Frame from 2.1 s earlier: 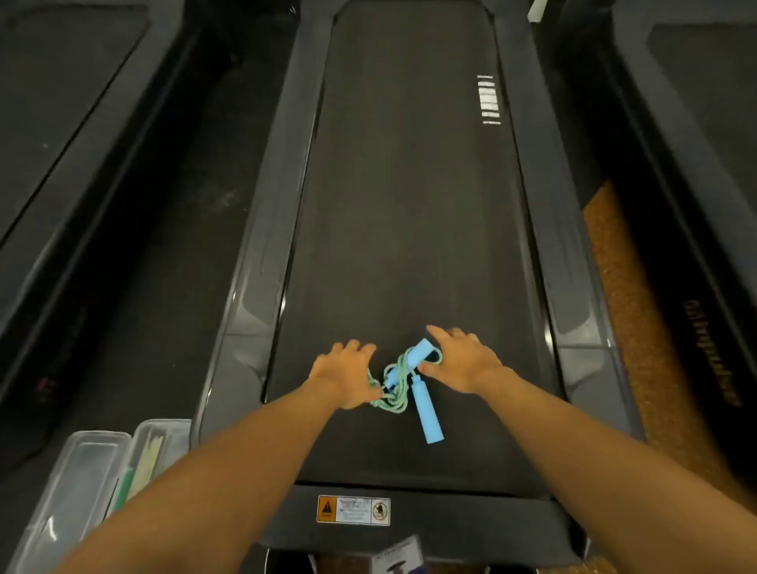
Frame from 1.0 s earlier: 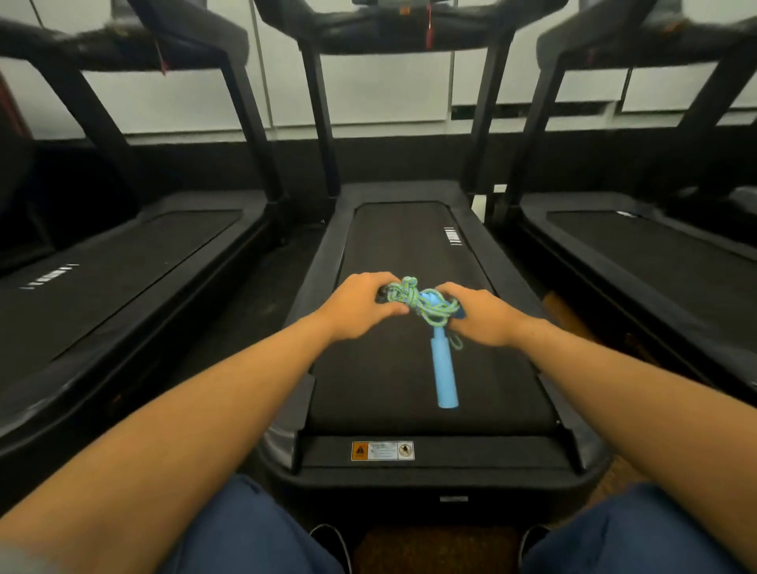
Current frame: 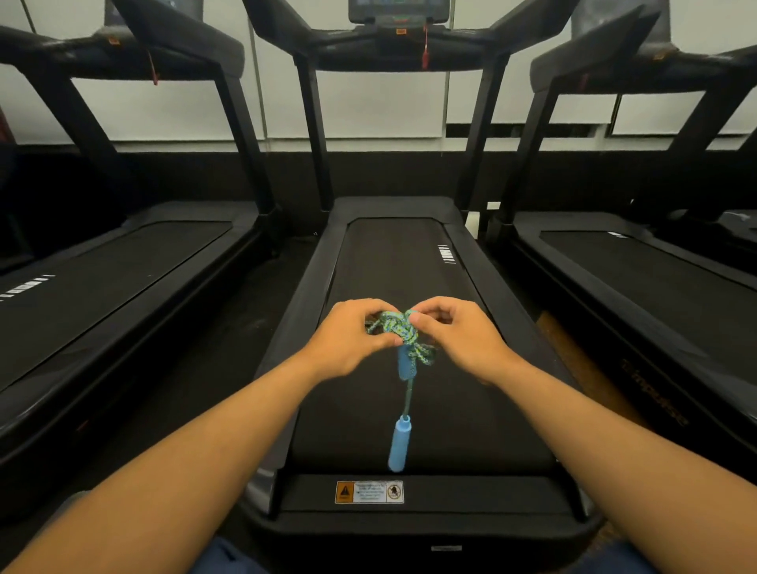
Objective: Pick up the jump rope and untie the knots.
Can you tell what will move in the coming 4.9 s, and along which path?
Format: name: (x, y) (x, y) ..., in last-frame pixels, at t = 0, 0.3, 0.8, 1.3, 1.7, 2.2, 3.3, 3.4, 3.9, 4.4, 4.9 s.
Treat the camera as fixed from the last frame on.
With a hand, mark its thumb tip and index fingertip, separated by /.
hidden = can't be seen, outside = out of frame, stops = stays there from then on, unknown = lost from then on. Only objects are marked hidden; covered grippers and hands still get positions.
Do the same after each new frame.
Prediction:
left hand: (402, 342)/(402, 320) (382, 310)/(370, 303) (396, 313)/(397, 308) (401, 307)/(403, 313) (397, 306)/(401, 308) (401, 322)/(405, 314) (397, 299)/(395, 300) (397, 310)/(399, 306) (391, 296)/(394, 301) (380, 304)/(379, 287) (381, 308)/(388, 301)
right hand: (410, 318)/(409, 318) (429, 310)/(422, 313) (419, 318)/(409, 315) (411, 299)/(403, 307) (417, 298)/(407, 314) (412, 317)/(414, 327) (429, 294)/(428, 314) (423, 301)/(421, 319) (426, 288)/(408, 309) (412, 309)/(412, 306) (413, 315)/(411, 314)

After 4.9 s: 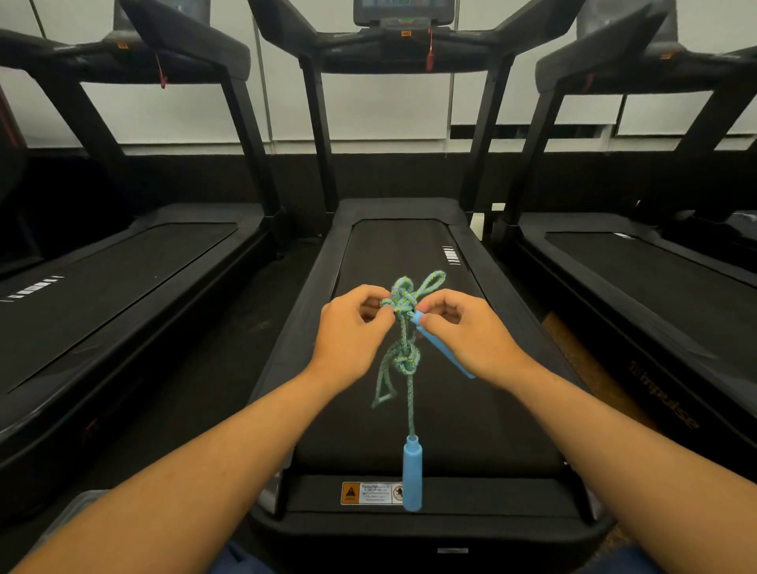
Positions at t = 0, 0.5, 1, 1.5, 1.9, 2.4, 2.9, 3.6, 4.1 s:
green jump rope with blue handles: (406, 329) (397, 324) (417, 339) (415, 341) (409, 339) (410, 337) (415, 361) (408, 358) (407, 356)
left hand: (387, 308)/(395, 301) (360, 300)/(376, 295) (404, 320)/(412, 295) (392, 310)/(387, 322) (386, 311)/(385, 319) (398, 321)/(395, 312) (406, 334)/(405, 311) (400, 321)/(406, 321) (396, 315)/(397, 320)
right hand: (419, 315)/(417, 314) (441, 314)/(418, 318) (441, 309)/(424, 316) (420, 337)/(426, 336) (423, 336)/(420, 334) (420, 334)/(423, 331) (407, 324)/(402, 316) (413, 314)/(424, 327) (422, 340)/(422, 328)

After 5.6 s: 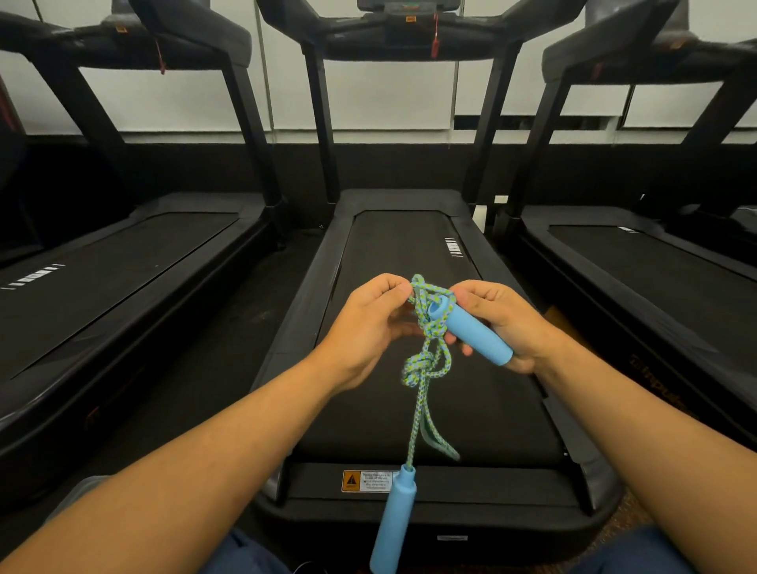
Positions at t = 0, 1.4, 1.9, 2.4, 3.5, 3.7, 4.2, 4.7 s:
green jump rope with blue handles: (428, 343) (421, 318) (422, 316) (420, 323) (407, 340) (416, 342) stops
left hand: (408, 289)/(417, 297) (435, 306)/(428, 291) (424, 323)/(413, 294) (433, 326)/(416, 291) (407, 298)/(411, 309) (411, 305)/(418, 316) (416, 305)/(420, 316) (402, 302)/(406, 314)
right hand: (452, 289)/(436, 302) (428, 286)/(427, 287) (445, 275)/(430, 280) (437, 272)/(436, 270) (436, 310)/(416, 302) (424, 307)/(417, 304) (424, 307)/(425, 310) (425, 312)/(425, 307)

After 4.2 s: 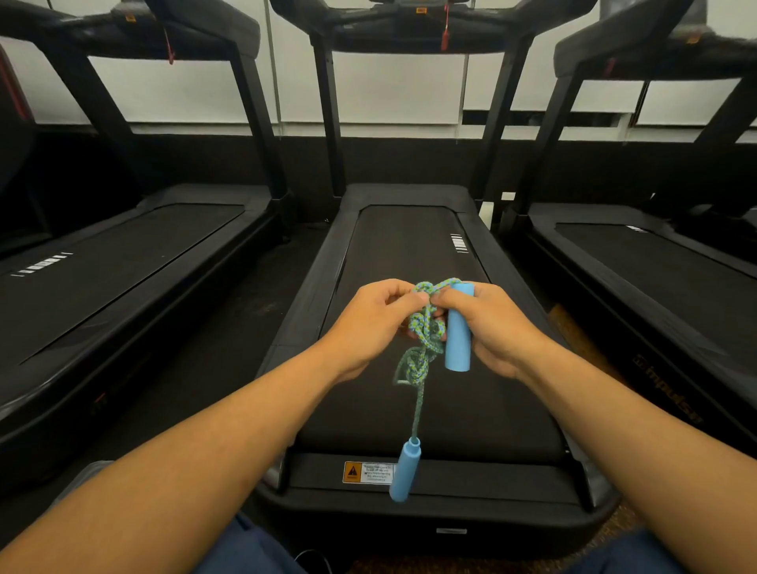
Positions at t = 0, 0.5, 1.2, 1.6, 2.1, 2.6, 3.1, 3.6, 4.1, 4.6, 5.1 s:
green jump rope with blue handles: (423, 336) (421, 333) (419, 330) (425, 330) (434, 335) (420, 307) (436, 340) (436, 341) (445, 324) (442, 340) (437, 318)
left hand: (421, 298)/(425, 310) (407, 296)/(411, 307) (418, 304)/(420, 300) (410, 301)/(418, 294) (407, 304)/(426, 293) (398, 270)/(390, 277) (412, 304)/(415, 300) (426, 316)/(444, 306) (445, 334)/(447, 306) (432, 325)/(434, 304) (428, 314)/(419, 297)
right hand: (429, 300)/(430, 304) (430, 305)/(431, 300) (427, 305)/(434, 295) (434, 297)/(431, 300) (449, 297)/(435, 279) (450, 277)/(443, 291) (439, 293)/(439, 311) (451, 284)/(447, 303) (462, 271)/(456, 284) (448, 282)/(447, 301) (484, 257)/(480, 269)

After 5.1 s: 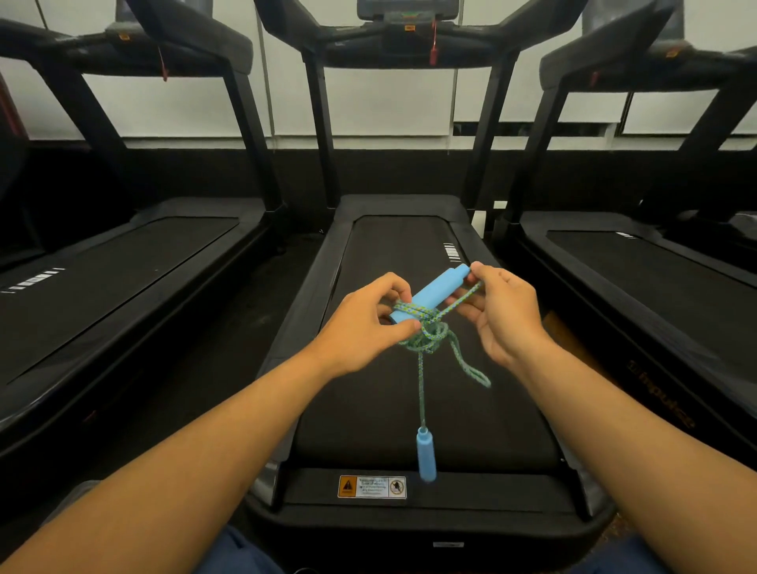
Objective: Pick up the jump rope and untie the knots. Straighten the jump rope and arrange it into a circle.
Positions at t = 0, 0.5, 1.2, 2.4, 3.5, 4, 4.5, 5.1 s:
green jump rope with blue handles: (427, 329) (408, 330) (410, 326) (399, 339) (403, 333) (393, 353) (385, 340) (366, 326)
left hand: (417, 325)/(408, 308) (394, 292)/(388, 316) (397, 281)/(387, 291) (406, 282)/(401, 297) (381, 283)/(388, 281) (412, 365)/(413, 341) (381, 274)/(392, 272) (345, 247)/(352, 240)
right hand: (472, 268)/(468, 280) (493, 250)/(496, 268) (486, 231)/(489, 249) (405, 331)/(414, 337) (434, 298)/(426, 302) (437, 300)/(426, 308) (422, 362)/(417, 356) (369, 418)/(376, 378)

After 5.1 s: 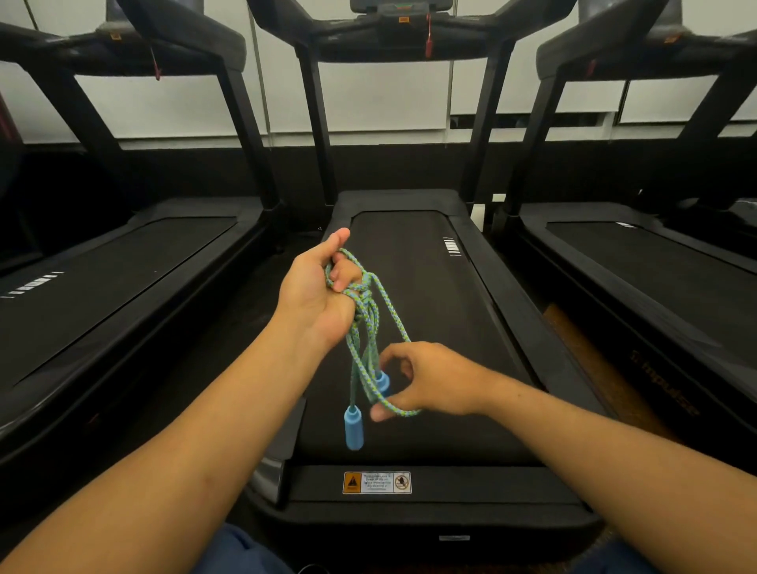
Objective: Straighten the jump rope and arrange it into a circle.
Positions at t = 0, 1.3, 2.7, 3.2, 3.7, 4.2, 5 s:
green jump rope with blue handles: (367, 322) (379, 347) (396, 332) (409, 341) (424, 320) (421, 331) (423, 342)
left hand: (344, 243)/(350, 236) (370, 275)/(381, 286) (393, 289)/(414, 276) (398, 294)/(408, 269) (439, 297)/(428, 281) (417, 294)/(422, 291) (422, 296)/(423, 288)
right hand: (372, 415)/(379, 375) (401, 308)/(394, 302) (397, 381)/(384, 367) (421, 306)/(416, 307) (451, 269)/(450, 280) (442, 260)/(444, 275) (435, 294)/(442, 279)

